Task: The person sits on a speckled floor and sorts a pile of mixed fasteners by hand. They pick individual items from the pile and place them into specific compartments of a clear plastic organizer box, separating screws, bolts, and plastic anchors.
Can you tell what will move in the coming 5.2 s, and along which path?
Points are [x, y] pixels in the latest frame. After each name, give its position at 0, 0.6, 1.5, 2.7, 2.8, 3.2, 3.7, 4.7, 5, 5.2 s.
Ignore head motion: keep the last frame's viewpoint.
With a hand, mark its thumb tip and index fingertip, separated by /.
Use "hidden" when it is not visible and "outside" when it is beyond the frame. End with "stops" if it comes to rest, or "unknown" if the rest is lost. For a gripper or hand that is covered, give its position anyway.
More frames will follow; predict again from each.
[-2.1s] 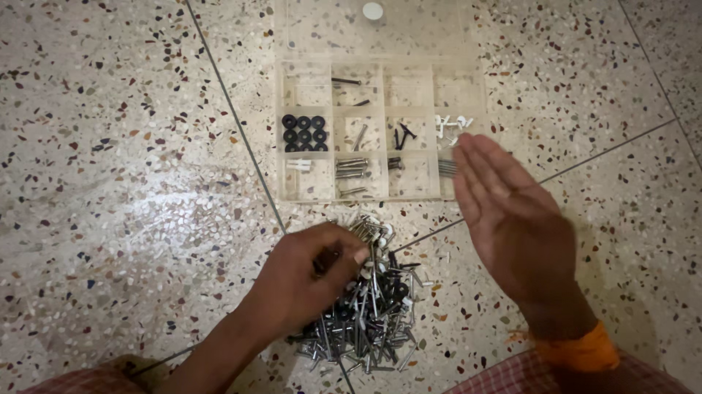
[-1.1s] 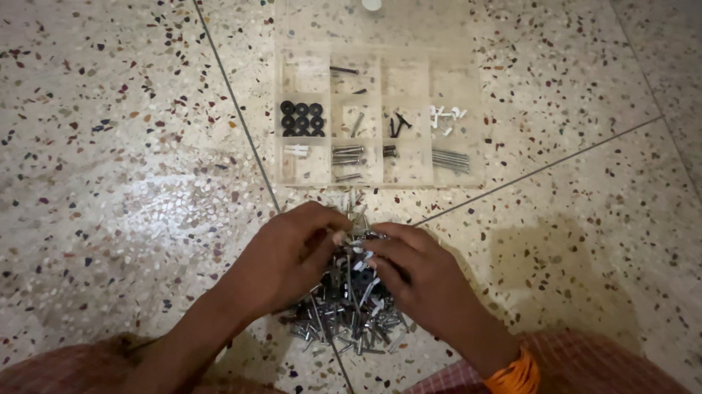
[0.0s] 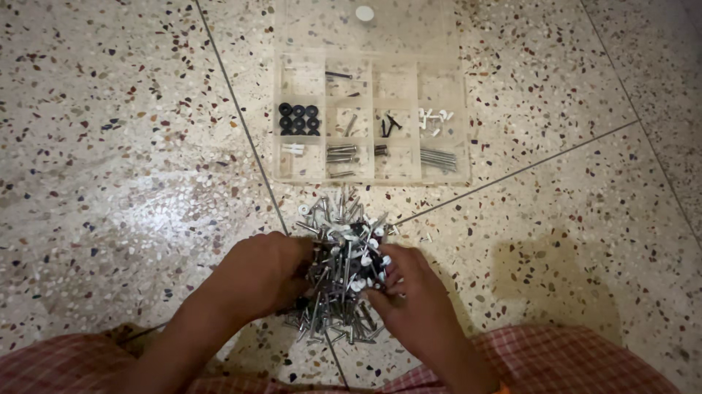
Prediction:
long silver screw: hidden hidden hidden hidden hidden [373, 229] [431, 201] [437, 153] stops
left hand: [308, 291]/[303, 270] [346, 253]/[340, 251] [348, 246]/[341, 238] [360, 246]/[358, 235] [360, 243]/[362, 230] [361, 242]/[370, 230] [365, 240]/[362, 236] [357, 234]/[355, 234] [352, 231]/[351, 230] [350, 226]/[349, 223]
right hand: [365, 295]/[379, 245] [371, 278]/[371, 244] [354, 266]/[367, 234] [369, 255]/[372, 237] [373, 255]/[379, 231] [381, 242]/[382, 212] [435, 205]/[432, 195] [450, 164]/[443, 151] [456, 162]/[448, 145] [446, 178]/[441, 160]

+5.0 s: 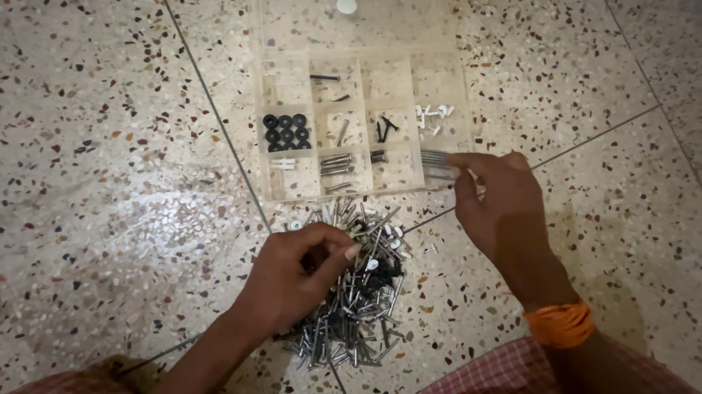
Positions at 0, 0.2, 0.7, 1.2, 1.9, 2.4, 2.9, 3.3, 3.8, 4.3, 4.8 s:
small white plastic anchor: hidden hidden hidden hidden hidden hidden hidden hidden [366, 269] [366, 254] [446, 138]
left hand: [350, 255]/[349, 252] [347, 250]/[347, 245] [344, 245]/[345, 244] [341, 241]/[341, 240] [326, 249]/[326, 232] [340, 255]/[340, 240] [344, 264]/[348, 248] [349, 267]/[351, 254] [353, 276]/[361, 260] [359, 265]/[357, 254] [361, 261]/[353, 255]
right hand: [460, 175]/[452, 157] [450, 195]/[444, 175] [445, 198]/[436, 170] [449, 203]/[438, 168] [353, 311]/[366, 226] [370, 280]/[372, 258] [383, 281]/[375, 260] [374, 281]/[372, 259] [366, 281]/[376, 272] [375, 261]/[369, 252] [475, 150]/[457, 134]

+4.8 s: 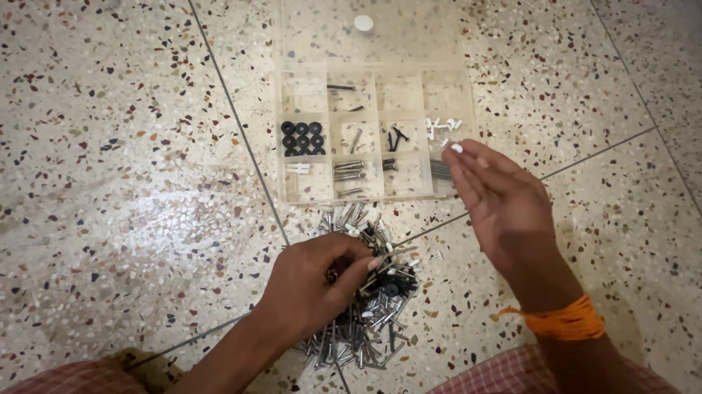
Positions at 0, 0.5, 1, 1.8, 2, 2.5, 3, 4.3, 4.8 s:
pile of mixed fasteners: [365, 298] [365, 298] [365, 298] [365, 298] [365, 298] [365, 298] [331, 299] [346, 306] [345, 306]
small white plastic anchor: hidden hidden hidden [407, 242] [438, 201] hidden hidden hidden hidden
left hand: [372, 263]/[364, 258] [367, 256]/[360, 253] [330, 228]/[328, 223] [352, 246]/[351, 237] [355, 249]/[353, 238] [346, 245]/[345, 235] [311, 246]/[311, 218] [335, 270]/[351, 234] [349, 282]/[364, 242]
right hand: [485, 160]/[466, 144] [494, 162]/[464, 146] [438, 267]/[436, 242] [417, 243]/[407, 236] [473, 190]/[434, 198] [480, 183]/[471, 151] [360, 257]/[373, 208] [371, 291]/[381, 235] [369, 299]/[372, 249]

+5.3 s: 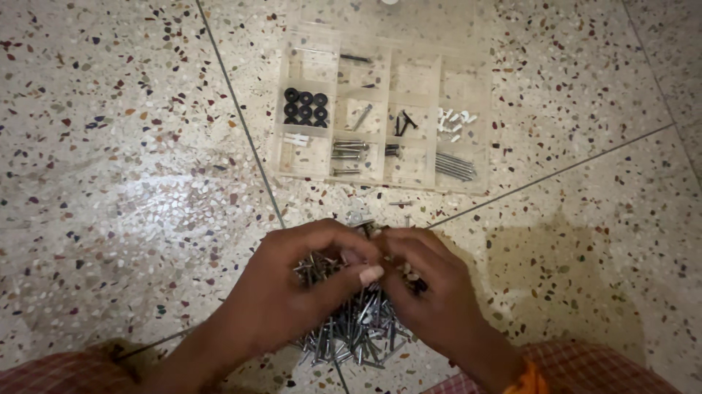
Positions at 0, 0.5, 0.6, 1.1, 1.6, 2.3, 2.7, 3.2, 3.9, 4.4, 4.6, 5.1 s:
pile of mixed fasteners: [353, 304] [335, 295] [333, 292] [333, 297] [342, 279] stops
short silver screw: hidden hidden hidden hidden hidden hidden [366, 235] [365, 234] [358, 227] [360, 220] [357, 219] [382, 204]
left hand: [369, 280]/[376, 260] outside/[414, 374] outside/[415, 379] [408, 376]/[401, 359] [327, 208]/[328, 206] [343, 226]/[351, 208] [342, 229]/[351, 207] [341, 228]/[354, 208] [344, 227]/[351, 197] [339, 222]/[347, 197] [344, 222]/[348, 197] [349, 209]/[350, 192]
right hand: [376, 265]/[372, 240] [348, 299]/[349, 238] [347, 295]/[347, 236] [353, 278]/[356, 249] [368, 234]/[368, 216] [359, 246]/[362, 221] [363, 244]/[364, 227] [362, 241]/[372, 226] [366, 241]/[360, 202] [364, 238]/[362, 211] [363, 231]/[359, 204] [391, 201]/[394, 185]

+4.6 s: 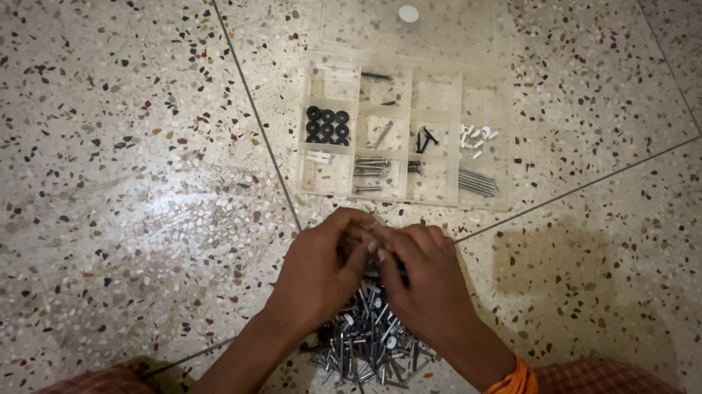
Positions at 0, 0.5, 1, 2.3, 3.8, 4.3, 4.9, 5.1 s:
short silver screw: [378, 245] [404, 230] [376, 189] [368, 193] hidden [369, 192] stops
left hand: [366, 248]/[368, 222] [371, 236]/[372, 218] [371, 235]/[371, 226] [372, 235]/[373, 229] [371, 239]/[372, 229] [373, 235]/[376, 233] [369, 228]/[368, 226] [371, 241]/[370, 236]
right hand: [384, 257]/[380, 230] [412, 227]/[414, 210] [386, 187]/[395, 177] [398, 197]/[384, 183] [379, 204]/[370, 185] [415, 201]/[394, 186] [443, 288]/[439, 257] [431, 285]/[427, 259]

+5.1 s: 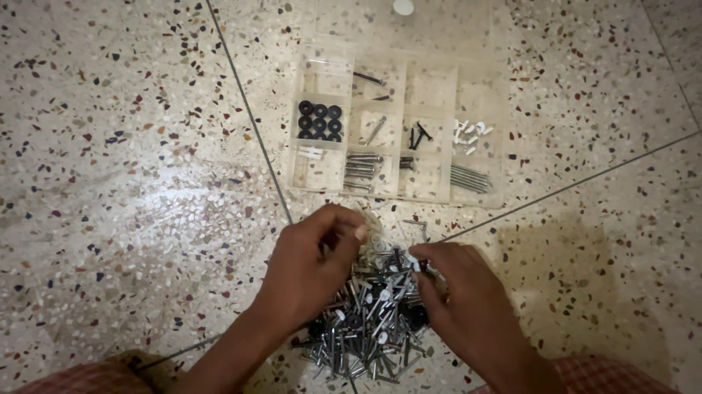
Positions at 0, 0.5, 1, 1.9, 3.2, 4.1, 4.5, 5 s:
small white plastic anchor: [415, 263] [405, 263] [390, 257] hidden hidden hidden hidden hidden
small translucent plastic fastener: hidden hidden hidden hidden [393, 257] [382, 216] [327, 70] hidden
left hand: [361, 234]/[360, 229] [404, 280]/[401, 256] [385, 261]/[392, 249] [380, 254]/[387, 247] [392, 264]/[389, 250] [365, 232]/[369, 228] [361, 231]/[361, 231] [360, 228]/[361, 231]
right hand: [421, 278]/[417, 252] [414, 261]/[413, 240] [400, 264]/[396, 249] [523, 183]/[486, 165] [396, 266]/[396, 244] [392, 219]/[390, 209] [335, 66]/[335, 71] [328, 69]/[316, 63]

